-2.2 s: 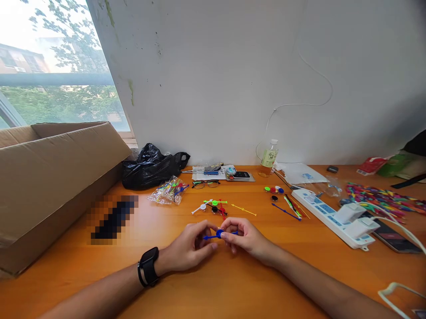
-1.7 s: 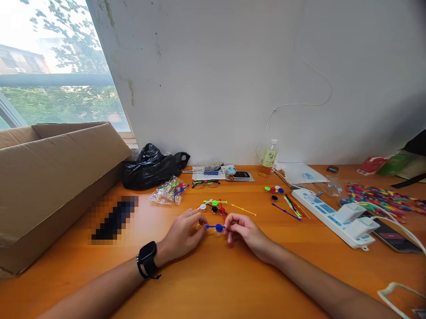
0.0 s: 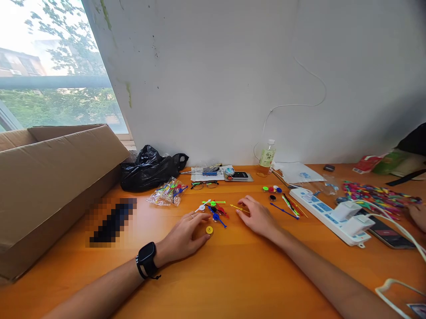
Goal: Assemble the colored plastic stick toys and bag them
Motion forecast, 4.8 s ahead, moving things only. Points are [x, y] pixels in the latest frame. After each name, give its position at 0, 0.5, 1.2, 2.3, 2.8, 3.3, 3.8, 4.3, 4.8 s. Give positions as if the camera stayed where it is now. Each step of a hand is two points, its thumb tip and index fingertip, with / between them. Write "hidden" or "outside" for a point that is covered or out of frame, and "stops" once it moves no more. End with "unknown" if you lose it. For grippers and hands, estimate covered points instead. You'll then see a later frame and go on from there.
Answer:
yellow plastic disc: [209, 229] [213, 236] stops
left hand: [211, 234]/[215, 225] [213, 242]/[216, 233] [213, 243]/[216, 240] [194, 213]/[195, 206] [198, 212]/[198, 215] [200, 213]/[200, 216] [200, 214]/[200, 212] [196, 213]/[196, 215] [212, 245]/[214, 239]
right hand: [238, 209]/[238, 207] [240, 211]/[242, 212] [246, 213]/[243, 216] [226, 230]/[233, 233] [226, 230]/[228, 234] [226, 228]/[227, 232] [224, 228]/[224, 229] [239, 211]/[238, 209] [245, 211]/[244, 213]

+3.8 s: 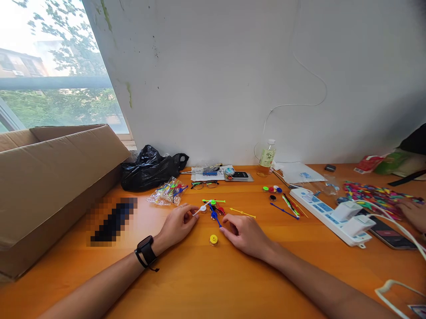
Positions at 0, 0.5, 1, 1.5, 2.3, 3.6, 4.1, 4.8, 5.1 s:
yellow plastic stick: [242, 213] [242, 213] [242, 211] [241, 209] [222, 217] [214, 226] [213, 230] [213, 236] [214, 237]
left hand: [200, 214]/[200, 212] [196, 213]/[196, 215] [212, 244]/[214, 239] [212, 243]/[213, 241] [206, 230]/[209, 214] [205, 227]/[203, 235] [207, 232]/[199, 237] [209, 233]/[194, 242] [209, 235]/[195, 243]
right hand: [224, 228]/[224, 228] [239, 211]/[238, 209] [245, 211]/[244, 213] [244, 209]/[243, 210] [231, 220]/[227, 222] [223, 228]/[219, 231] [222, 233]/[221, 237] [221, 239]/[219, 243] [222, 240]/[222, 246]

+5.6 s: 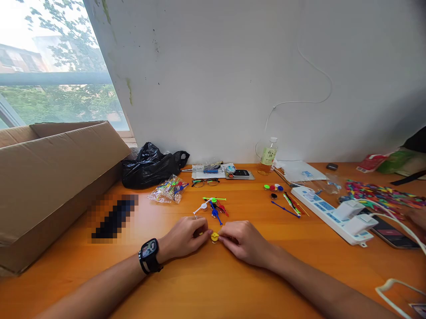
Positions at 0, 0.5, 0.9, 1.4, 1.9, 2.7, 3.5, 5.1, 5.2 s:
left hand: [209, 232]/[202, 239] [215, 240]/[216, 246] [215, 240]/[218, 246] [216, 240]/[217, 245] [213, 236]/[212, 242] stops
right hand: [224, 238]/[224, 243] [223, 238]/[224, 244] [222, 237]/[218, 237] [220, 243]/[214, 243] [225, 237]/[216, 241] [222, 243]/[216, 246] [222, 244]/[217, 250] [219, 235]/[215, 235] [219, 238]/[215, 234]

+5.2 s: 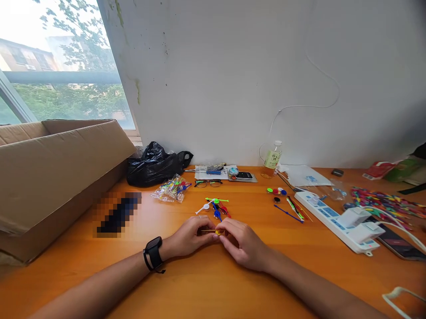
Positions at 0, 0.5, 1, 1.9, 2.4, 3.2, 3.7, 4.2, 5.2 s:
yellow plastic disc: [218, 232] [219, 235] [219, 235] [219, 237] [220, 239] [218, 229] [218, 239] [216, 243] hidden
yellow plastic stick: [216, 230] [216, 233] [217, 233] [215, 240] [218, 237] [218, 229] [218, 238] [214, 242] hidden
left hand: [222, 236]/[217, 237] [224, 239]/[215, 245] [224, 239]/[210, 247] [224, 249]/[213, 251] [222, 256]/[215, 249] [213, 222]/[209, 227] [200, 209]/[200, 212] [202, 210]/[200, 213] [201, 212]/[198, 219]
right hand: [221, 239]/[217, 235] [220, 238]/[217, 239] [218, 241]/[218, 241] [219, 245]/[224, 252] [220, 245]/[222, 247] [227, 238]/[221, 236] [224, 243]/[219, 244] [223, 248]/[220, 252] unknown

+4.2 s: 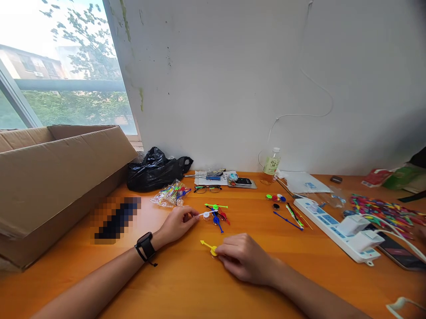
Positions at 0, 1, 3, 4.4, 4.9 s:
yellow plastic disc: [214, 251] hidden [214, 230] stops
yellow plastic stick: [213, 249] hidden [214, 230] stops
left hand: [200, 216]/[199, 219] [200, 218]/[197, 226] [200, 216]/[198, 223] [213, 237]/[211, 244] [210, 232]/[213, 240]

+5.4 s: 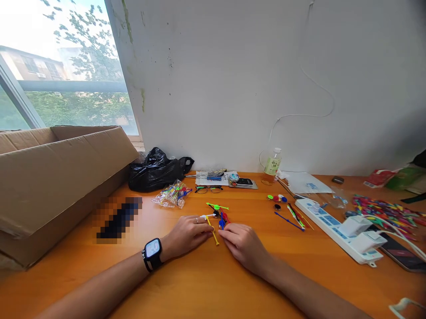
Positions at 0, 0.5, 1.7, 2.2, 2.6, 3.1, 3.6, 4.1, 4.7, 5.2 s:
blue stick toy with disc: [222, 224] [223, 224] [228, 214] [235, 225] [227, 239] [224, 253] [222, 250] [220, 252] [220, 251] [221, 246]
yellow plastic disc: [212, 229] [212, 229] [218, 259] [213, 269] stops
yellow plastic stick: [213, 230] [213, 230] [221, 261] [215, 271] [215, 271] [214, 271] [216, 271] stops
white stick toy with disc: [204, 217] [205, 217] [210, 241] [209, 248] stops
left hand: [210, 231]/[210, 238] [206, 227]/[215, 219] [215, 251]/[226, 250] [211, 261]/[217, 250] [214, 259]/[212, 255] [214, 263]/[214, 253] [214, 261]/[213, 252] [212, 260]/[211, 249] [211, 262]/[201, 255] [213, 257]/[204, 256]
right hand: [224, 236]/[218, 237] [233, 232]/[222, 229] [238, 217]/[233, 218] [239, 212]/[237, 212] [232, 221]/[231, 221] [224, 233]/[225, 234] [225, 231]/[225, 232] [222, 234]/[224, 235] [223, 234]/[224, 235] [225, 230]/[224, 232]

